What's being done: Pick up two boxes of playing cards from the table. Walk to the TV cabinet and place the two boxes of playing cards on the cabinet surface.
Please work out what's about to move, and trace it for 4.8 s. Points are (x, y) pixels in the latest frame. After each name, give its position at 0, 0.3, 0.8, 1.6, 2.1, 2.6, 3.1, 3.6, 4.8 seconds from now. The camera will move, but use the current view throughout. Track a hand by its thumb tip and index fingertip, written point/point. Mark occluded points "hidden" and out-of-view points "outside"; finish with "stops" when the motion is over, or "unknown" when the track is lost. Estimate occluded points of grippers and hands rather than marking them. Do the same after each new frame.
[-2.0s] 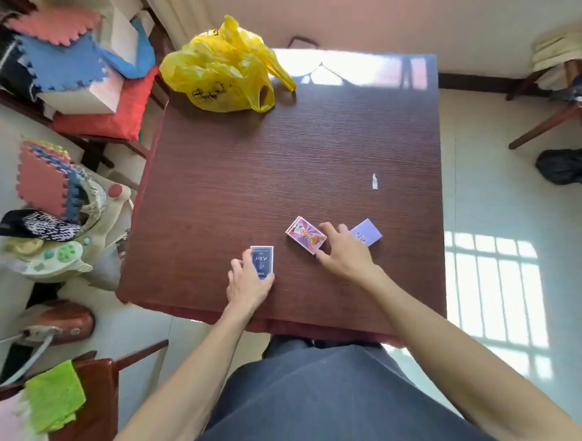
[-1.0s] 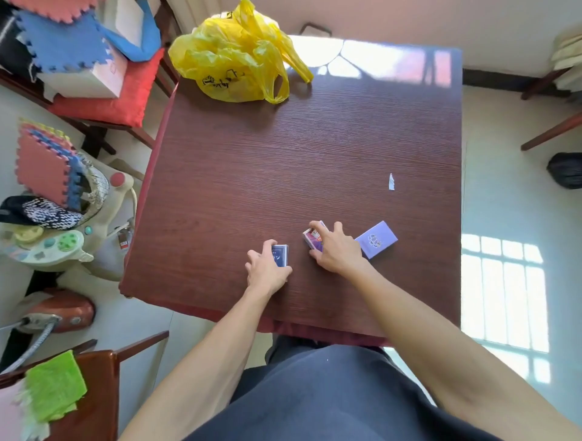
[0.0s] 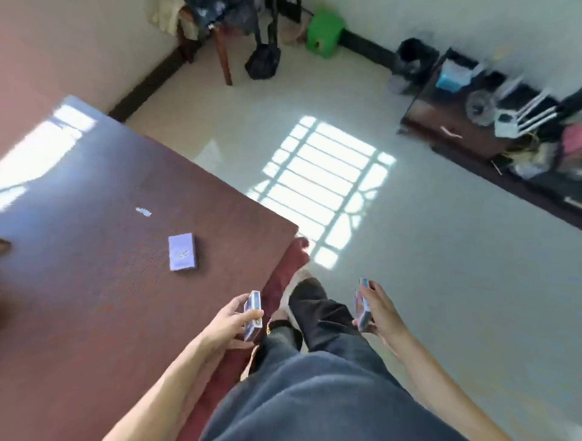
dark blue playing card box: (253, 315) (317, 300) (427, 272) (502, 156) (534, 107) (512, 65) (524, 49) (465, 97) (432, 97)
pink playing card box: (363, 305) (434, 360) (513, 342) (576, 214) outside outside (572, 74) (500, 101) (449, 101)
left hand: (263, 317)/(259, 299) (331, 304)/(323, 285) (445, 283)/(433, 261) (527, 155)/(510, 148) (566, 98)/(539, 98) (539, 51)/(518, 57) (549, 34)/(531, 39) (482, 90)/(468, 88) (445, 94)/(433, 87)
right hand: (359, 289)/(356, 289) (442, 346)/(443, 343) (524, 329)/(523, 327) outside outside outside outside/(580, 63) (506, 89)/(504, 90) (447, 100)/(453, 93)

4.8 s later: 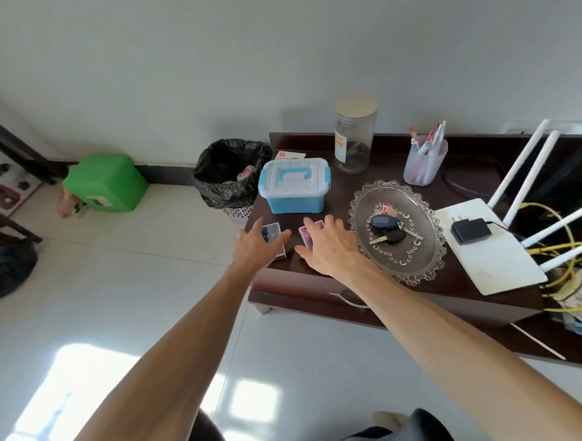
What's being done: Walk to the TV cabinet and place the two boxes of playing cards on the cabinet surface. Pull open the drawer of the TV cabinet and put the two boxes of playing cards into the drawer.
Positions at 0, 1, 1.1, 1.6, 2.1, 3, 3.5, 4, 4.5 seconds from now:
dark blue playing card box: (273, 240) (269, 242) (269, 242) (269, 242) (269, 242) (269, 242) (275, 238) (285, 264) (359, 340)
pink playing card box: (314, 236) (317, 241) (317, 241) (317, 241) (317, 241) (317, 241) (311, 237) (336, 287) (448, 385)
dark wooden drawer with metal handle: (359, 297) (359, 297) (360, 299) (359, 336) (357, 377) (350, 379) stops
left hand: (288, 231)/(262, 220) (246, 255)/(241, 253) (247, 255)/(242, 252) (246, 255)/(243, 249) (245, 256)/(243, 250) (277, 248)/(253, 225) (288, 244)/(268, 224) (302, 276)/(288, 242) (371, 355)/(363, 313)
right hand: (297, 246)/(309, 220) (350, 322)/(355, 303) (353, 322)/(356, 307) (359, 370)/(352, 356) (357, 436)/(343, 407) (311, 270)/(318, 251) (299, 251)/(312, 222) (321, 299)/(330, 269) (435, 396)/(437, 354)

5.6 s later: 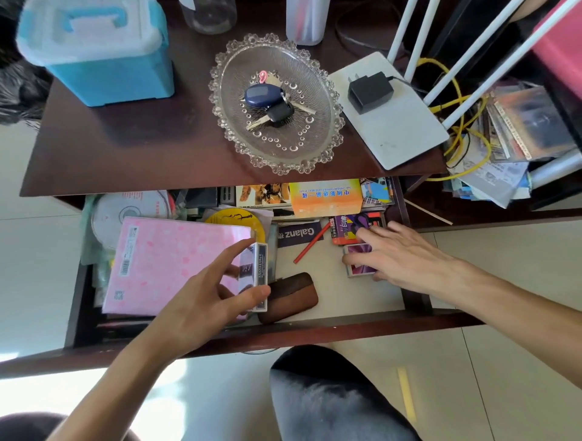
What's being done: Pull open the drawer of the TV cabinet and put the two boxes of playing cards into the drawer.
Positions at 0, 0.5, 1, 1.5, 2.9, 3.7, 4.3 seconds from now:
dark blue playing card box: (253, 277) (298, 279) (357, 295) (356, 298) (385, 293) stops
pink playing card box: (363, 259) (367, 260) (376, 259) (377, 259) (380, 262) (387, 251) (387, 251)
left hand: (269, 293)/(256, 235) (315, 302)/(316, 239) (357, 312)/(345, 279) (344, 292)/(332, 270) (367, 273)/(353, 233) (308, 289)/(314, 297) unknown
right hand: (384, 288)/(353, 265) (384, 286)/(352, 263) (395, 266)/(380, 244) (404, 262)/(390, 254) (404, 263)/(393, 255) (425, 265)/(427, 272) unknown

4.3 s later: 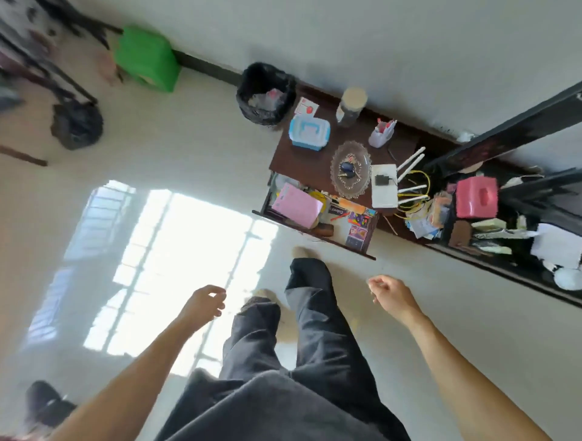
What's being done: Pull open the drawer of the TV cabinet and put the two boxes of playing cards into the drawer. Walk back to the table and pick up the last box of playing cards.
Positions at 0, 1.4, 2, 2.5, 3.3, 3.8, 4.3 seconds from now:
left hand: (223, 300)/(223, 300) outside outside outside outside outside outside
right hand: (370, 283)/(368, 287) outside outside outside outside outside outside

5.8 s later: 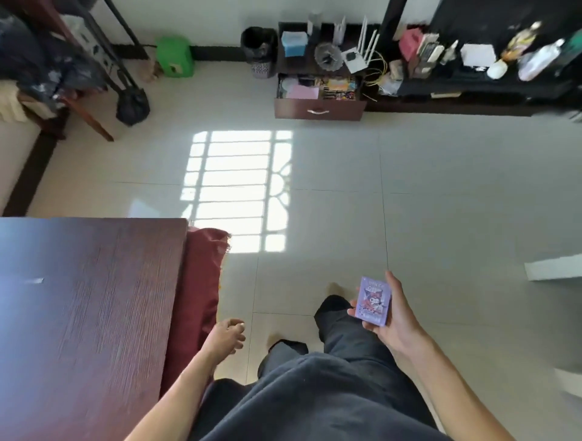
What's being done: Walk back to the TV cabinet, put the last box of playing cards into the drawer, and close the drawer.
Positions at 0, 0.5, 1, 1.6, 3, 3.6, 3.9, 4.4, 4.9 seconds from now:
lavender playing card box: (373, 301) (430, 223) (415, 138) (417, 58) outside (354, 54) (344, 78) (343, 92) (344, 96)
left hand: (240, 327)/(245, 329) (285, 275)/(287, 279) (293, 177)/(296, 182) (318, 87)/(317, 94) (307, 29)/(307, 36) (314, 86)/(311, 88) (315, 96)/(313, 100) stops
right hand: (382, 277)/(356, 291) (443, 201)/(409, 223) (423, 131)/(401, 146) (419, 58)/(404, 75) outside/(376, 9) (352, 65)/(352, 70) (341, 86)/(343, 88) (339, 107)/(343, 105) (341, 109)/(343, 105)

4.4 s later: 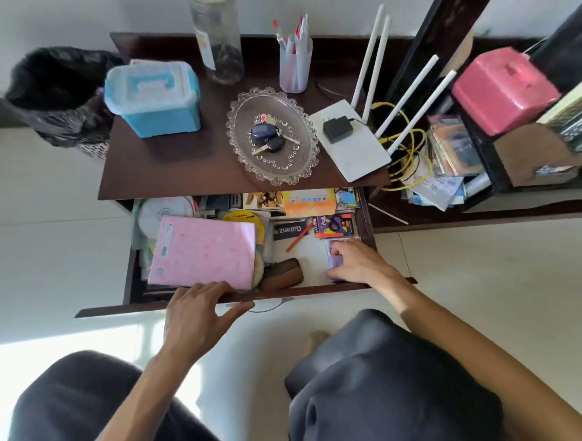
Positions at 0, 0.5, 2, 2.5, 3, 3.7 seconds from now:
dark wooden drawer with metal handle: (255, 275) (255, 275) (261, 279) (258, 260) (257, 234) (254, 208)
left hand: (251, 304)/(229, 305) (250, 304)/(228, 302) (131, 313)/(142, 307) (133, 282)/(145, 277) (139, 240)/(149, 243) (148, 212)/(149, 206)
right hand: (327, 276)/(335, 262) (332, 273)/(333, 257) (385, 284)/(370, 287) (378, 260)/(363, 265) (368, 223)/(357, 231) (355, 191)/(352, 198)

